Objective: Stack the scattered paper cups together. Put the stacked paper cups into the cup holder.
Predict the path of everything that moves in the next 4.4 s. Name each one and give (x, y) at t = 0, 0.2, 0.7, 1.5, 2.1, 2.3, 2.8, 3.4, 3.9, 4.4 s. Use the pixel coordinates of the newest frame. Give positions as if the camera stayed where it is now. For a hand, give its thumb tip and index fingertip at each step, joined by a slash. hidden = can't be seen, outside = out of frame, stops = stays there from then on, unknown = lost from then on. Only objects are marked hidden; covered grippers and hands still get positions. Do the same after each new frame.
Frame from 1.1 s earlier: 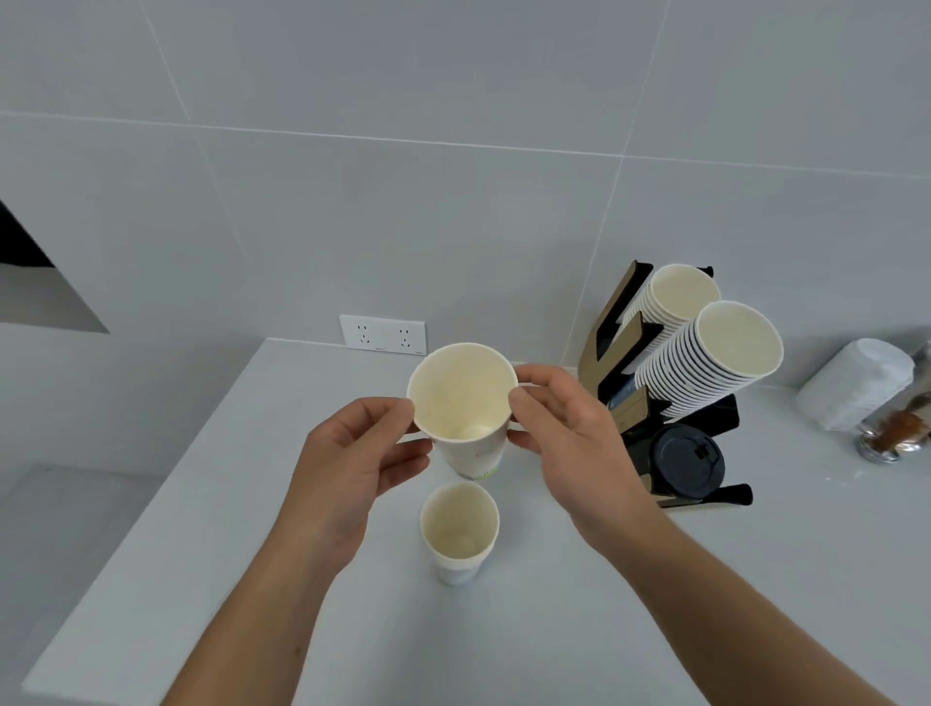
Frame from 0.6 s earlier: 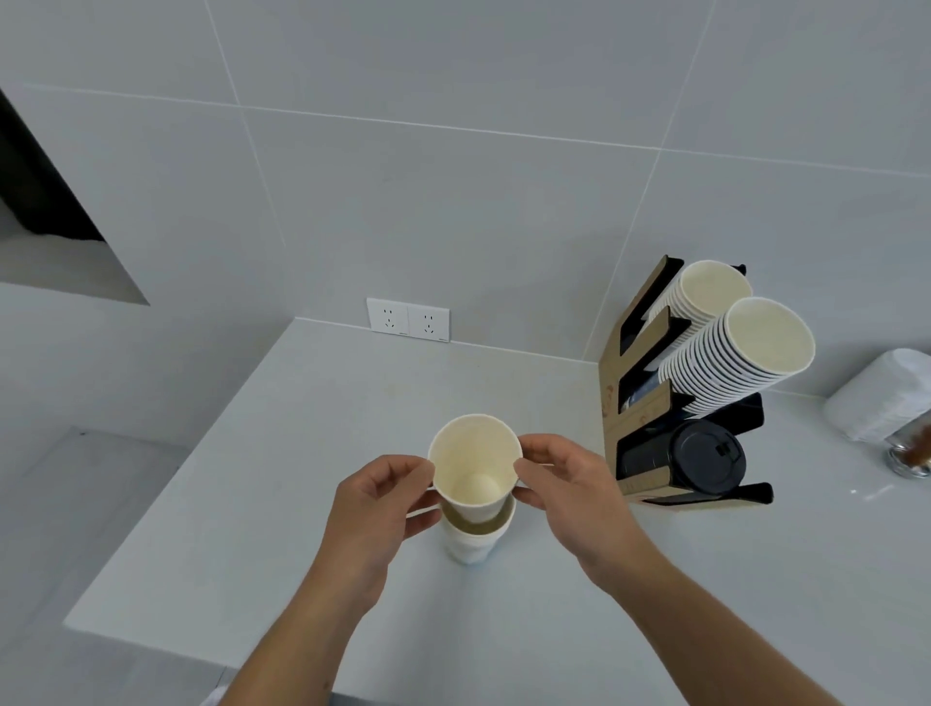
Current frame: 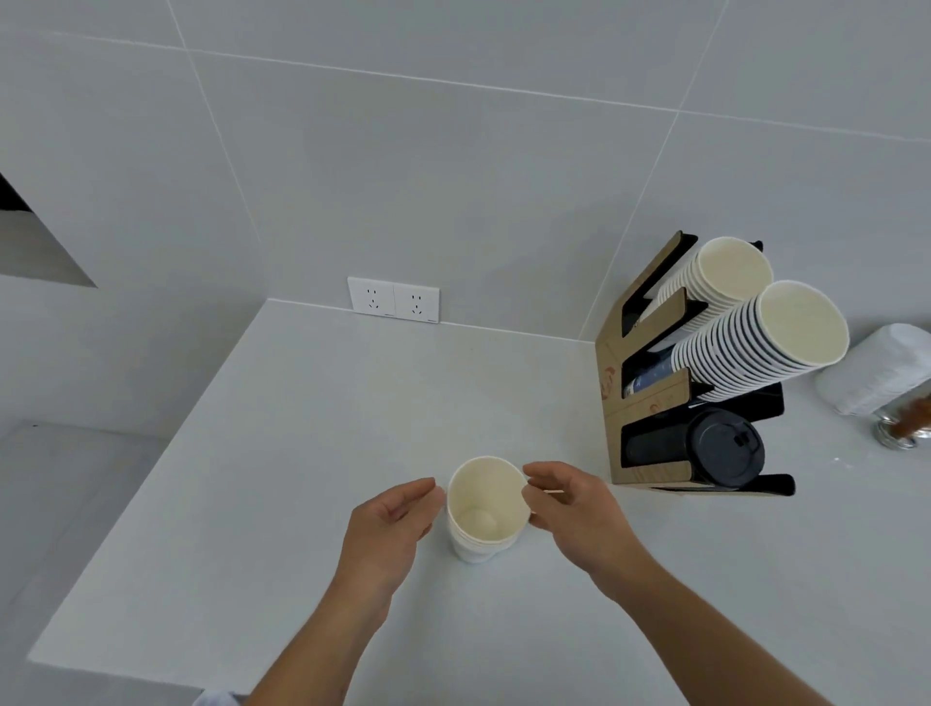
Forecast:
stack of white paper cups: (487, 504) (487, 503) (487, 504) (601, 376) (871, 142) outside (870, 160) (775, 236) (758, 251) (770, 251)
white paper cup: (479, 552) (468, 543) (468, 535) (693, 439) outside outside outside hidden hidden hidden
left hand: (443, 497)/(439, 483) (452, 505)/(456, 496) (448, 511)/(454, 500) (546, 373)/(551, 358) (792, 128)/(800, 127) (886, 64)/(904, 66) (825, 138)/(829, 145) (732, 224)/(748, 226) (719, 239)/(729, 246) (753, 228)/(748, 236)
right hand: (526, 491)/(519, 472) (526, 495)/(510, 482) (527, 494)/(507, 480) (658, 369)/(640, 341) outside outside (927, 156)/(928, 124) (810, 238)/(807, 216) (792, 253)/(788, 232) (817, 242)/(793, 245)

